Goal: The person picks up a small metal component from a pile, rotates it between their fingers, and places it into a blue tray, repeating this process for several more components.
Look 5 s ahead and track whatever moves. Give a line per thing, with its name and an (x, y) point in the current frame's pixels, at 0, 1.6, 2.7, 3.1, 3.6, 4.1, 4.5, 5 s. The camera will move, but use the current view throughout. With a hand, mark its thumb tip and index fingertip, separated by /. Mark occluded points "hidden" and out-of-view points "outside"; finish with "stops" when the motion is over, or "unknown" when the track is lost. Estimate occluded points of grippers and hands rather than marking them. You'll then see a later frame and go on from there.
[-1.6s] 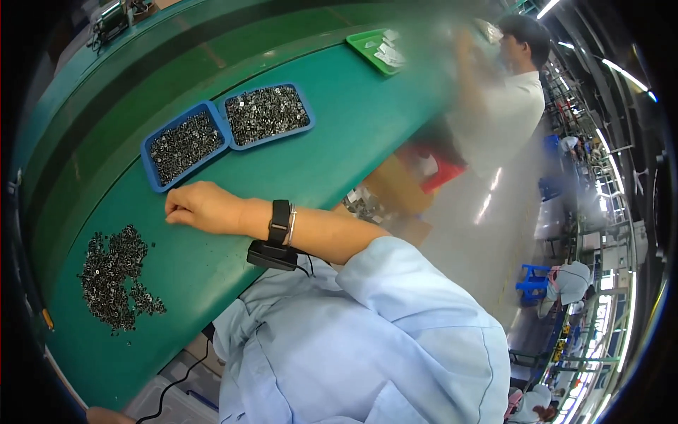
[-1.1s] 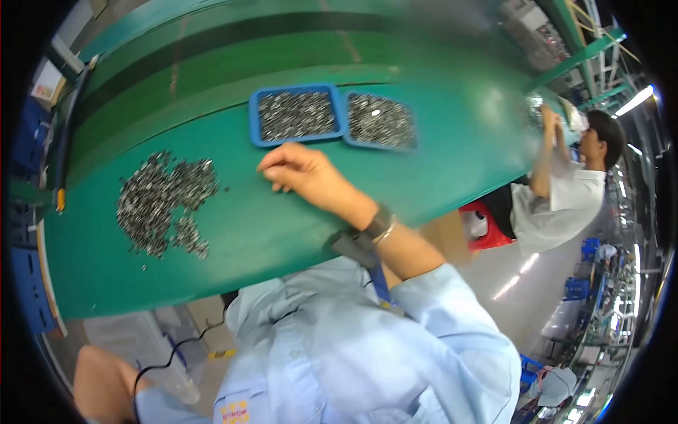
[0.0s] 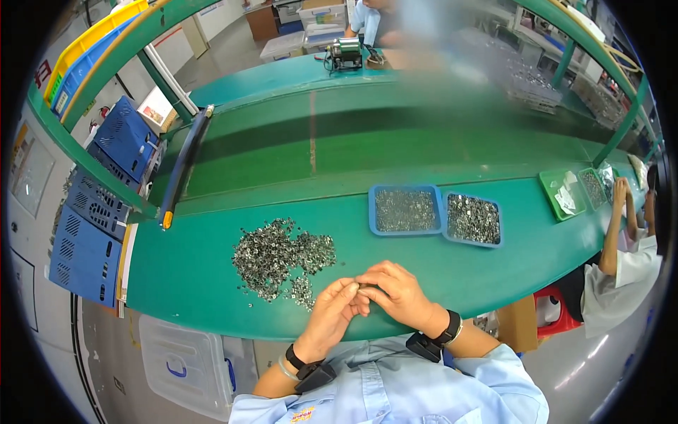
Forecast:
left hand: (352, 285)/(363, 286) (350, 276)/(362, 282) (355, 281)/(362, 285) (355, 283)/(361, 286) (353, 283)/(363, 286) (351, 285)/(357, 291) (352, 281)/(361, 289) (338, 298)/(349, 297)
right hand: (365, 289)/(362, 278) (366, 283)/(367, 275) (369, 287)/(370, 282) (367, 290)/(369, 284) (371, 291)/(373, 284) (368, 294)/(367, 287) (369, 291)/(370, 285) (407, 214)/(408, 207)

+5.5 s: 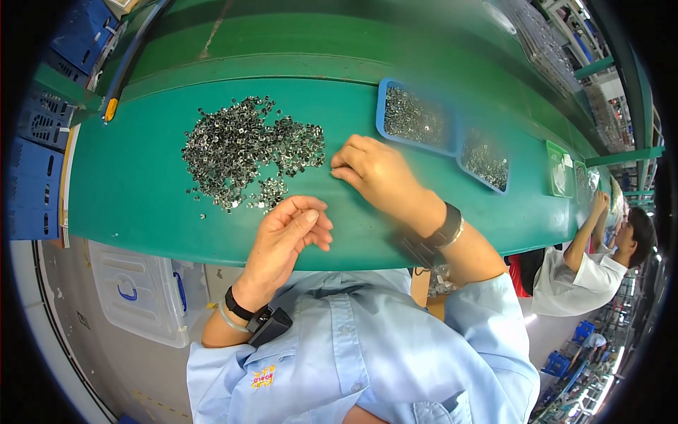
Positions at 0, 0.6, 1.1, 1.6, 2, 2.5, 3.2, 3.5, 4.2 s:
small metal component: (332, 170) (371, 208) (369, 209) (365, 210) (371, 205) (377, 216) hidden hidden hidden
left hand: (311, 212)/(323, 207) (350, 204)/(362, 208) (352, 203)/(357, 208) (342, 195)/(347, 202) (358, 197)/(362, 200) (356, 205)/(362, 209) (298, 181)/(311, 189) (278, 200)/(288, 202) (307, 191)/(317, 187)
right hand: (342, 174)/(339, 164) (367, 215)/(368, 204) (363, 210)/(369, 199) (360, 211)/(365, 201) (369, 207)/(374, 195) (367, 214)/(372, 205) (421, 131)/(425, 127) (438, 108)/(442, 102) (354, 176)/(354, 168)

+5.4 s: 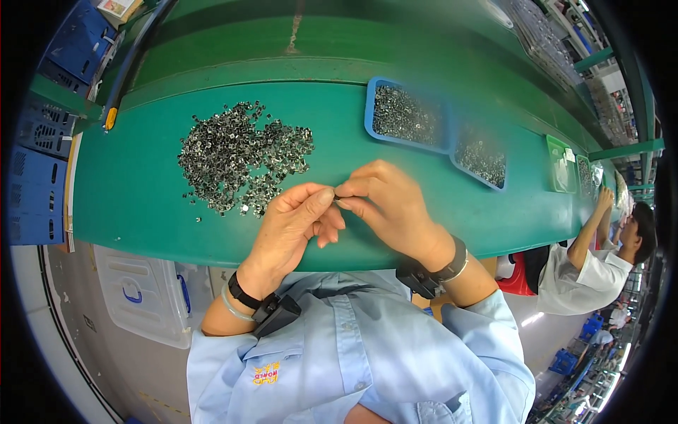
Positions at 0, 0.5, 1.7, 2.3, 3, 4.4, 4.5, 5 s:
small metal component: (336, 196) (333, 196) (344, 207) (346, 212) (350, 207) stops
left hand: (322, 192)/(337, 199) (321, 190)/(331, 203) (331, 200)/(335, 207) (328, 204)/(345, 205) (337, 198)/(344, 208) (345, 200)/(354, 200) stops
right hand: (347, 202)/(346, 190) (341, 203)/(342, 193) (349, 214)/(352, 206) (352, 215)/(356, 208) (353, 213)/(356, 205) (360, 208)/(363, 201) stops

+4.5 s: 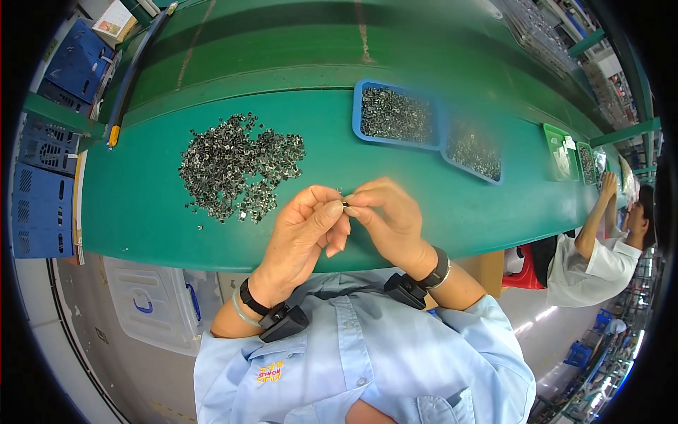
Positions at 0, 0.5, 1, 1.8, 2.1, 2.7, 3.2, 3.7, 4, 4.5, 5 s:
left hand: (334, 201)/(341, 201) (334, 200)/(340, 201) (331, 199)/(339, 205) (343, 206)/(344, 206) (340, 204)/(342, 202) (336, 205)/(342, 203) (333, 203)/(339, 205) (332, 201)/(337, 208) (341, 210)/(344, 196) (344, 218)/(345, 209) (340, 212)/(342, 199)

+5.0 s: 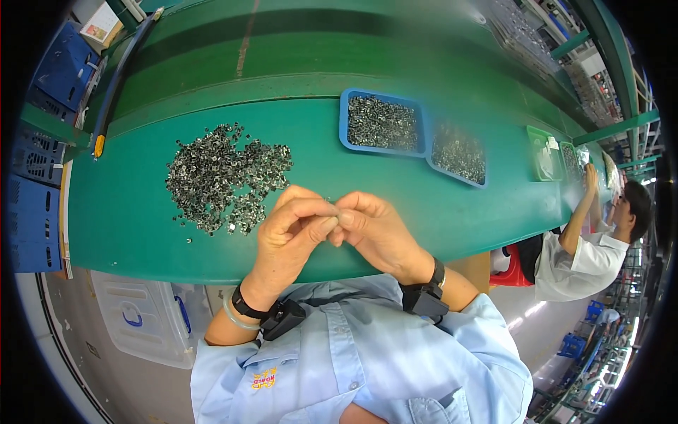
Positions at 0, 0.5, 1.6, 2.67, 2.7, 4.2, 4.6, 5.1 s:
small metal component: (327, 198) (327, 198) (327, 218) (328, 217) (329, 217) (339, 228) (340, 221) (340, 201)
left hand: (332, 222)/(334, 210) (281, 206)/(286, 193) (314, 212)/(330, 221) (316, 214)/(325, 219) (317, 215)/(324, 220) (323, 219)/(331, 229) (324, 213)/(333, 225) (326, 207)/(331, 209)
right hand: (348, 211)/(336, 211) (363, 164)/(361, 148) (336, 228)/(336, 215) (336, 225)/(338, 217) (336, 226)/(338, 218) (342, 233)/(344, 225) (342, 226)/(346, 219) (347, 205)/(351, 199)

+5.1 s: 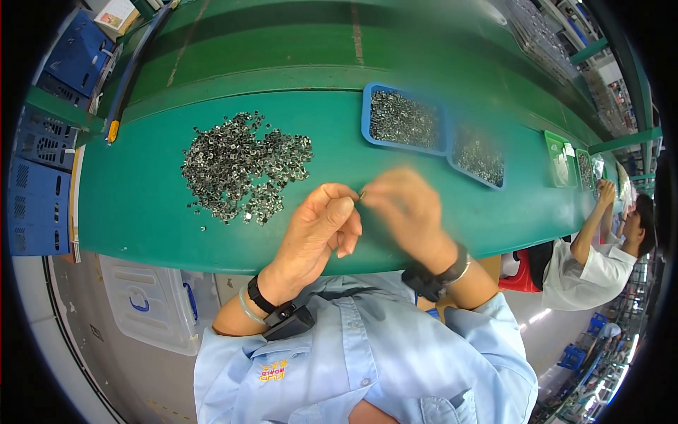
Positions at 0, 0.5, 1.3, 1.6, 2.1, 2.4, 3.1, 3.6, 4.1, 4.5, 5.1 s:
small metal component: hidden hidden (346, 179) (354, 199) (354, 209) (358, 209) (367, 214) (370, 215) (367, 222) (368, 213) (367, 216)
left hand: (345, 201)/(350, 204) (304, 208)/(313, 187) (310, 210)/(323, 199) (343, 200)/(352, 199) (344, 202)/(354, 207) (346, 203)/(357, 209) (358, 208)/(363, 210) (355, 206)/(362, 212) (354, 215)/(360, 216) (355, 205)/(363, 213) (356, 208)/(363, 215)
right hand: (367, 200)/(371, 194) (326, 132)/(308, 126) (356, 185)/(353, 174) (364, 205)/(363, 191) (361, 217)/(363, 207) (363, 216)/(366, 208) (368, 221)/(373, 212) (372, 220)/(378, 213) (368, 226)/(375, 219) (370, 218)/(373, 211) (367, 221)/(372, 214)

